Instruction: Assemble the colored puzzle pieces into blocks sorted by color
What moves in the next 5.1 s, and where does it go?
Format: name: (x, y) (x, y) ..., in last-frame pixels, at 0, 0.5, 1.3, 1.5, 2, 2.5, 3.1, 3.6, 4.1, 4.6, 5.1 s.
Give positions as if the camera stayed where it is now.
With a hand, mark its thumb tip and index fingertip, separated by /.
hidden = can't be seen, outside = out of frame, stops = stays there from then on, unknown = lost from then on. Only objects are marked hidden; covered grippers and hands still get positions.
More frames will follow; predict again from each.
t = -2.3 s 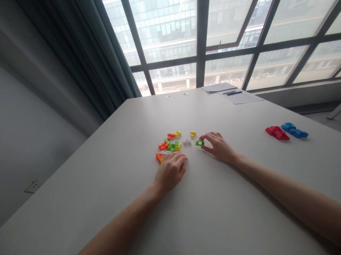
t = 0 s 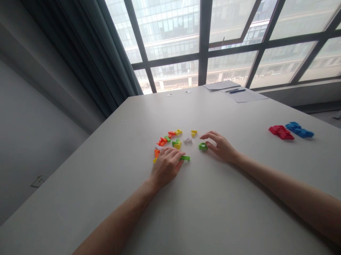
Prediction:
flat green puzzle piece: (185, 158) (191, 161) (201, 151) (201, 152) stops
small oblong green puzzle piece: (167, 138) (167, 138) (167, 138) (167, 138) (167, 138) (167, 138) (167, 138) (168, 137) (194, 148) (209, 134) (208, 137)
left hand: (183, 160)/(186, 155) (191, 166)/(190, 157) (184, 160)/(188, 156) (184, 160)/(188, 156) (184, 159)/(187, 156) (184, 159)/(187, 156) (174, 151)/(177, 142) (168, 141)/(167, 138) (193, 154)/(193, 143) (181, 147)/(184, 139) (174, 146)/(175, 143)
right hand: (206, 143)/(200, 142) (196, 162)/(196, 160) (204, 153)/(200, 146) (204, 156)/(197, 148) (204, 157)/(197, 150) (205, 156)/(196, 149) (204, 153)/(197, 145) (206, 147)/(200, 143) (202, 147)/(200, 147) (209, 139)/(208, 141) (211, 137)/(214, 137)

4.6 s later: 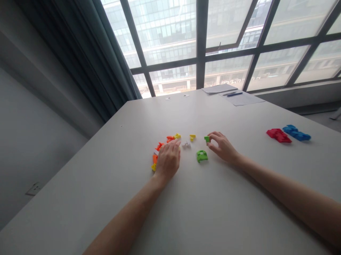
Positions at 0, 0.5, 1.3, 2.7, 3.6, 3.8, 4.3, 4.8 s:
chunky green puzzle piece: (174, 148) (174, 148) (181, 147) (199, 163) (193, 159) (191, 157) (192, 158) (196, 160)
left hand: (179, 152)/(182, 144) (172, 151)/(173, 148) (180, 150)/(182, 147) (199, 172)/(196, 160) (195, 163)/(193, 156) (193, 161)/(190, 155) (194, 162)/(193, 154) (198, 166)/(195, 157)
right hand: (207, 144)/(207, 145) (210, 141)/(212, 141) (212, 139)/(209, 137) (206, 161)/(201, 155) (207, 162)/(201, 155) (207, 164)/(201, 156) (206, 164)/(201, 156) (207, 160)/(202, 156)

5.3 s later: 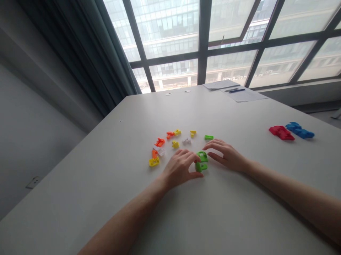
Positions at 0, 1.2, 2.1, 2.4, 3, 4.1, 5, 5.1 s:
chunky green puzzle piece: (201, 166) (199, 162) (200, 162) (199, 158) (200, 161) (203, 163) (200, 160) (200, 160)
left hand: (203, 176)/(198, 164) (198, 169)/(198, 157) (204, 172)/(198, 162) (201, 165)/(198, 157) (203, 171)/(197, 162) (201, 166)/(197, 163) (197, 164)/(196, 158) (196, 164)/(196, 159)
right hand: (208, 155)/(204, 153) (207, 161)/(201, 154) (205, 162)/(202, 161) (205, 159)/(203, 158) (206, 160)/(205, 161) (206, 159)/(205, 160) (208, 160)/(207, 159) (209, 159)/(208, 159)

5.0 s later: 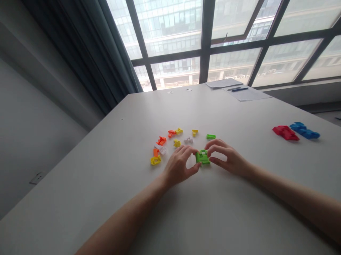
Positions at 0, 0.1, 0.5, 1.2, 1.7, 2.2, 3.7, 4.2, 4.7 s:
green puzzle piece with square opening: (204, 152) (204, 152) (203, 153) (209, 145) (207, 144) (209, 145) (203, 158) stops
left hand: (198, 163)/(198, 157) (198, 163)/(198, 158) (198, 169)/(197, 164) (199, 165)/(197, 156) (198, 165)/(197, 153) (199, 166)/(199, 153) (200, 168)/(200, 151) stops
right hand: (210, 159)/(209, 159) (211, 159)/(211, 158) (210, 164)/(208, 161) (213, 147)/(213, 144) (209, 158)/(203, 154) (212, 147)/(209, 144) (208, 162)/(204, 153) (208, 163)/(206, 156) (207, 164)/(204, 156)

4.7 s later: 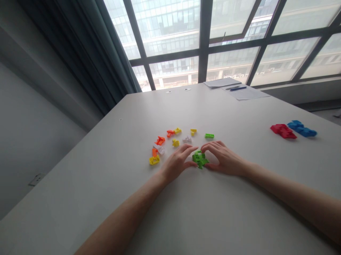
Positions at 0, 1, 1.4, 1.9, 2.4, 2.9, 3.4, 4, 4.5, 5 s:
small oblong green puzzle piece: (209, 135) (209, 135) (209, 138) (206, 150) (200, 153) (205, 161) (207, 166) stops
left hand: (197, 164)/(200, 149) (198, 168)/(200, 151) (200, 169)/(202, 152) (199, 168)/(200, 149) (200, 164)/(199, 158) (200, 164)/(197, 159) (200, 170)/(201, 150) (199, 169)/(197, 151) stops
right hand: (206, 163)/(203, 156) (209, 156)/(206, 148) (213, 143)/(209, 139) (209, 151)/(209, 147) (205, 160)/(205, 157) (210, 163)/(207, 161) (209, 168)/(206, 159) (207, 166)/(203, 154) (207, 167)/(202, 154) (206, 168)/(200, 155)

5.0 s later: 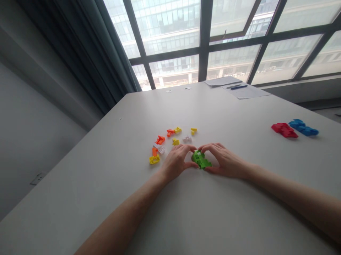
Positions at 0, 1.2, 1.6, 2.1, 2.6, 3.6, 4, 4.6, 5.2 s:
green puzzle piece with square opening: (201, 159) (201, 159) (202, 160) (202, 160) (211, 159) (265, 133) stops
small oblong green puzzle piece: (207, 164) (206, 164) (206, 164) (207, 164) (216, 162) (270, 136) (271, 134) (275, 135) (275, 135)
chunky green puzzle piece: (196, 157) (196, 157) (196, 156) (197, 157) (205, 155) (259, 131) stops
white puzzle piece: (187, 140) (187, 140) (187, 140) (187, 140) (187, 140) (187, 140) (187, 140) (187, 140) (192, 146)
left hand: (198, 166)/(196, 152) (185, 154)/(190, 151) (180, 160)/(187, 157) (181, 160)/(188, 158) (181, 160)/(188, 157) (180, 160)/(188, 157) (181, 160)/(188, 154) (179, 160)/(187, 153) (180, 158)/(182, 147)
right hand: (206, 167)/(201, 154) (208, 150)/(204, 144) (206, 170)/(197, 150) (206, 170)/(195, 151) (215, 166)/(202, 151) (270, 138)/(259, 128) (272, 134)/(257, 124) (195, 143)/(188, 134) (195, 148)/(193, 144)

